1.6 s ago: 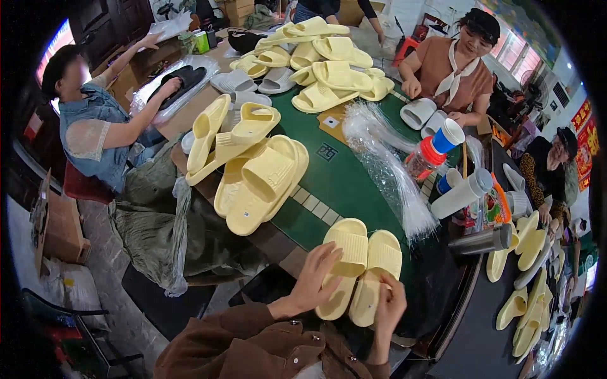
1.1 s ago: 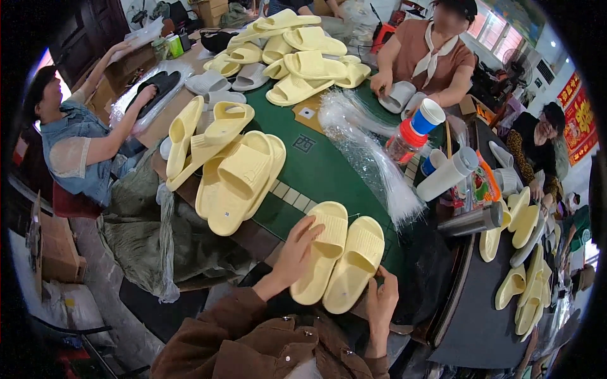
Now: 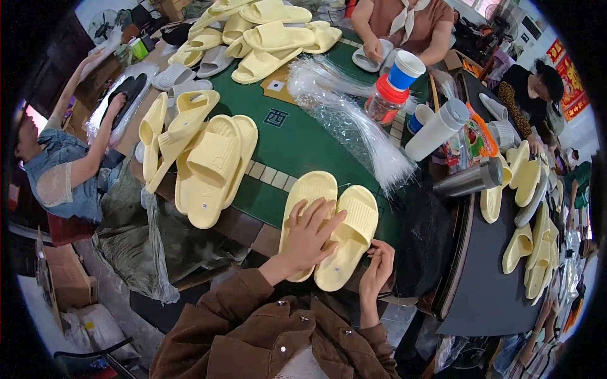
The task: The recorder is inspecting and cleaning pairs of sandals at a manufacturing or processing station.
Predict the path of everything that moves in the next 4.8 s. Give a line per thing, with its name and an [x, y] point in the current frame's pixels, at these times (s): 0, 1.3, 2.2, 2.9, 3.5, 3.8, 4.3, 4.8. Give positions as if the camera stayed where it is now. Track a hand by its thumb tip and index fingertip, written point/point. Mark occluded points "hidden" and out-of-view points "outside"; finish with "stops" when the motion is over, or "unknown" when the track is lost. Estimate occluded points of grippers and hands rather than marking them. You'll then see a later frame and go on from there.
left hand: [334, 243]/[344, 213] [331, 236]/[342, 212] [256, 221]/[261, 216] [301, 259]/[306, 250] [326, 249]/[312, 213] [332, 252]/[319, 217] [335, 256]/[319, 215] [336, 257]/[323, 215]
right hand: [378, 250]/[373, 243] [375, 248]/[371, 240] [351, 284]/[348, 274] [333, 292]/[328, 281] [357, 284]/[355, 272] [351, 281]/[350, 269] [340, 246]/[341, 224] [337, 251]/[342, 222]

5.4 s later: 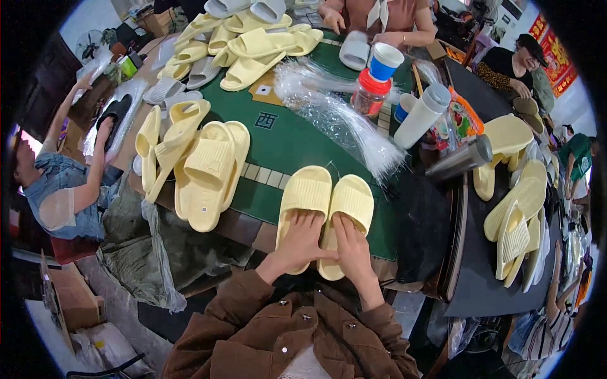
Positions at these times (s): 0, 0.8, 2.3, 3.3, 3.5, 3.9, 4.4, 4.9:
left hand: [337, 256]/[322, 209] [330, 259]/[322, 213] [341, 223]/[322, 218] [338, 222]/[321, 212] [339, 218]/[321, 205] [333, 229]/[320, 214] [330, 171]/[332, 163] [325, 165]/[325, 165]

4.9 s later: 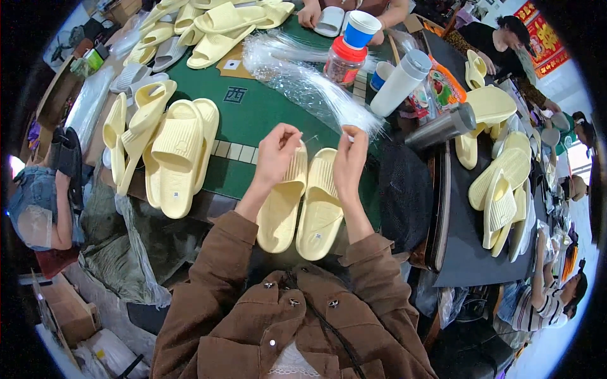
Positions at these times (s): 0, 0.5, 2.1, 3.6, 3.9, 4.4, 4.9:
pale yellow slide sandal: [282, 200] [282, 201] [293, 198] [293, 199] [286, 194] [278, 189] [197, 133]
pale yellow slide sandal: [322, 204] [322, 204] [322, 204] [322, 204] [322, 204] [326, 202] [260, 167]
pale yellow slide sandal: [499, 208] [499, 208] [499, 208] [485, 245] [459, 249] [461, 247] [462, 245]
pale yellow slide sandal: [515, 215] [515, 215] [515, 215] [516, 240] [485, 240] [484, 233] [486, 233]
left hand: [300, 137]/[300, 137] [299, 137]/[299, 136] [305, 144]/[308, 141] [303, 145]/[306, 142] [304, 161]/[313, 144] [321, 221]/[317, 193] [242, 172]/[236, 164]
right hand: [341, 138]/[343, 131] [317, 140]/[319, 131] [363, 145]/[358, 143] [507, 256]/[509, 253] [478, 256]/[481, 251] [477, 251]/[482, 245] [478, 252]/[483, 246]

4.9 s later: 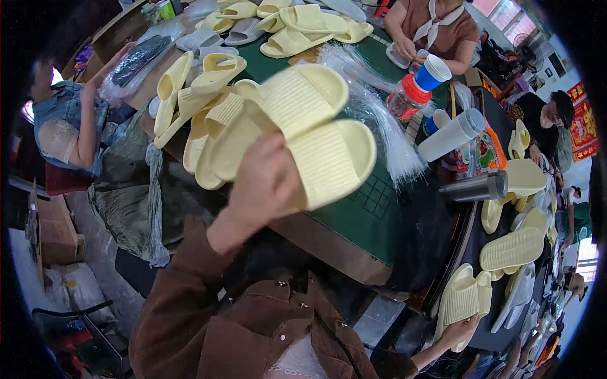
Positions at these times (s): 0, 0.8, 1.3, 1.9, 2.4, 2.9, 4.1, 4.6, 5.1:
pale yellow slide sandal: [277, 117] [172, 81] [183, 80] [183, 80] [183, 80] [183, 80] hidden hidden hidden
pale yellow slide sandal: [313, 171] [208, 96] [208, 96] [208, 96] [208, 96] [208, 96] hidden hidden hidden
pale yellow slide sandal: [457, 302] [459, 304] [355, 234] [332, 198] [323, 195] [334, 201] [334, 201] [332, 203] [328, 201]
pale yellow slide sandal: [483, 297] [486, 290] [407, 207] [384, 225] [384, 225] [384, 225] [384, 225] [377, 228] [370, 227]
left hand: [295, 169]/[292, 159] [195, 89]/[193, 82] [243, 135]/[250, 119] [308, 216]/[304, 179] [294, 200]/[309, 168] [347, 244]/[362, 224] [314, 231]/[317, 230] [334, 234]/[336, 194] [343, 220]/[340, 199]
right hand: [469, 313]/[476, 309] [468, 321]/[474, 317] [390, 244]/[396, 232] [394, 228]/[404, 216] [379, 248]/[381, 235] [367, 252]/[364, 244] [349, 257]/[347, 247] [340, 227]/[352, 212] [338, 226]/[355, 209]

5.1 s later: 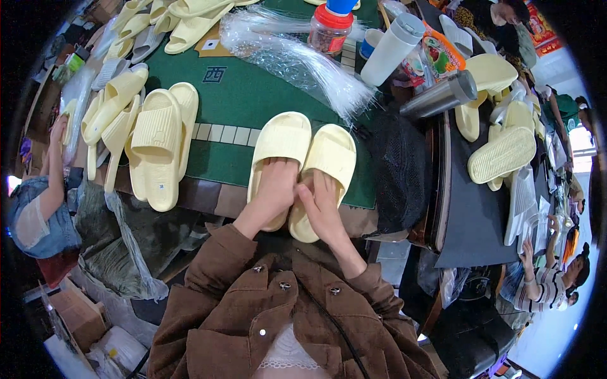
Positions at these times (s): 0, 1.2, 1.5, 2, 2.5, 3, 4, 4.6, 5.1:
left hand: [306, 179]/[294, 159] [311, 167]/[301, 152] [312, 166]/[300, 152] [312, 168]/[298, 162] [297, 133]/[298, 122] [301, 123]/[301, 117] [301, 126]/[302, 122] [299, 124]/[299, 120] [300, 123]/[301, 116]
right hand: [299, 189]/[312, 163] [318, 128]/[324, 126] [321, 117]/[319, 111] [307, 113]/[303, 112] [318, 117]/[314, 116] [316, 120]/[313, 111] [315, 122]/[311, 117] [309, 123]/[306, 118] [312, 123]/[311, 114]

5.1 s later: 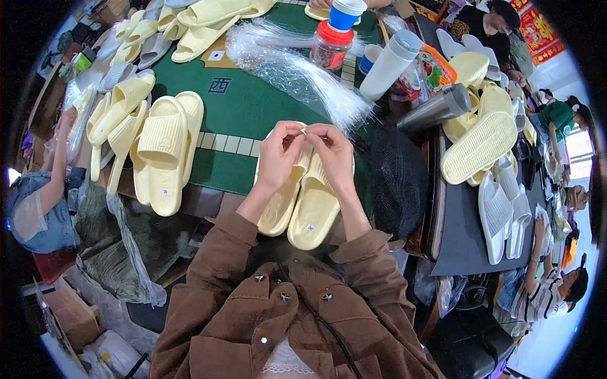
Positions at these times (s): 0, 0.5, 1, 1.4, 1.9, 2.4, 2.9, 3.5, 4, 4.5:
pale yellow slide sandal: [479, 147] [479, 147] [479, 147] [480, 148] [511, 179] [543, 207] [551, 228] [502, 254] [468, 266] [468, 268]
pale yellow slide sandal: hidden hidden hidden hidden [476, 152] [488, 168] [492, 208] [488, 215] stops
right hand: [311, 135]/[311, 127] [315, 130]/[309, 122] [497, 205]/[493, 181] [459, 171]/[468, 170] [502, 216]/[496, 206] [521, 236]/[523, 209] [520, 255]/[527, 218] [474, 256]/[477, 243] [475, 274]/[483, 272] [472, 272]/[483, 260]

